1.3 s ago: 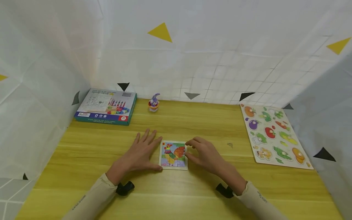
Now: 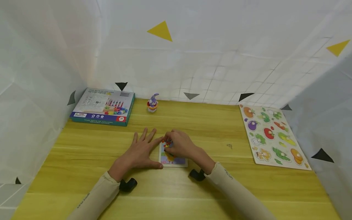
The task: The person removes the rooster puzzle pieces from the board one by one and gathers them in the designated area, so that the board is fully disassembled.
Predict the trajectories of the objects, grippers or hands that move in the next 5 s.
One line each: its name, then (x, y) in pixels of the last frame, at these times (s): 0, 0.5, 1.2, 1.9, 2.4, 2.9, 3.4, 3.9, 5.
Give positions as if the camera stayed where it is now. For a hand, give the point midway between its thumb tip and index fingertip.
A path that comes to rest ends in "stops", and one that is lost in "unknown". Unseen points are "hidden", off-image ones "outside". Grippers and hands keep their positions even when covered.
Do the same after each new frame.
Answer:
puzzle piece with red sun and rooster beak: (166, 144) (166, 144) (167, 143) (171, 142) (183, 139) (194, 141) (194, 141) (195, 140) hidden
right hand: (168, 146) (168, 146) (167, 146) (170, 143) (184, 140) (194, 142) (195, 143) (196, 141) (175, 142)

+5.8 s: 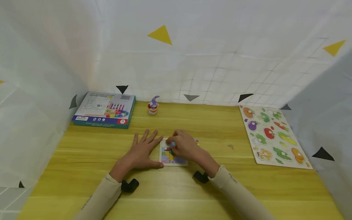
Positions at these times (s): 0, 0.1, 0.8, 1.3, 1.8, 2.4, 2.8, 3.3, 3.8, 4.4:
blue puzzle piece with rooster comb: (173, 144) (173, 144) (172, 144) (173, 143) (177, 143) (184, 144) (193, 143) (202, 143) (207, 143) (208, 143)
right hand: (173, 146) (173, 146) (173, 146) (173, 145) (176, 146) (183, 146) (192, 144) (202, 146) (207, 144) (208, 144)

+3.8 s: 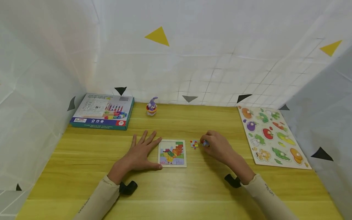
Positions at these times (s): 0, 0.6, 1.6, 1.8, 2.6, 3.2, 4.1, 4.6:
right hand: (206, 145) (207, 145) (204, 143) (199, 145) (185, 146) (179, 148) stops

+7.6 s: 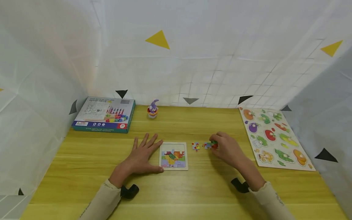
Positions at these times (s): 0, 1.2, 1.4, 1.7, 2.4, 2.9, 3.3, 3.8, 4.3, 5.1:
right hand: (215, 146) (219, 147) (220, 147) (219, 146) (203, 149) (192, 151) (181, 155) (176, 155) (171, 156) (168, 155)

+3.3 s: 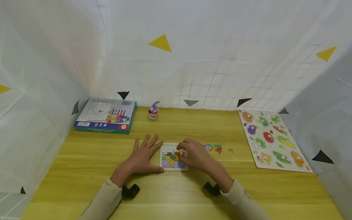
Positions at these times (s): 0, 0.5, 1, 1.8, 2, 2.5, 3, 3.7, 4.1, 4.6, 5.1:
green and purple rooster chest puzzle piece: (166, 156) (166, 156) (166, 156) (167, 155) (167, 155) (166, 156) (166, 155) (174, 156) (183, 156) (191, 155) (196, 155)
right hand: (182, 155) (177, 156) (172, 156) (168, 156) (168, 155) (168, 157) (167, 156) (176, 160) (183, 160) (193, 159) (198, 157)

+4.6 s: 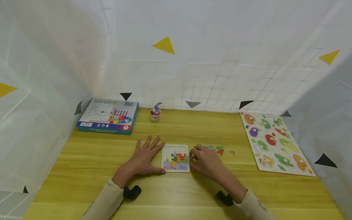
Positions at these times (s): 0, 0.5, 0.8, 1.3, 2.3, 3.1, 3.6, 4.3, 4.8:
right hand: (194, 160) (200, 159) (201, 159) (200, 159) (194, 158) (181, 158) (178, 158) stops

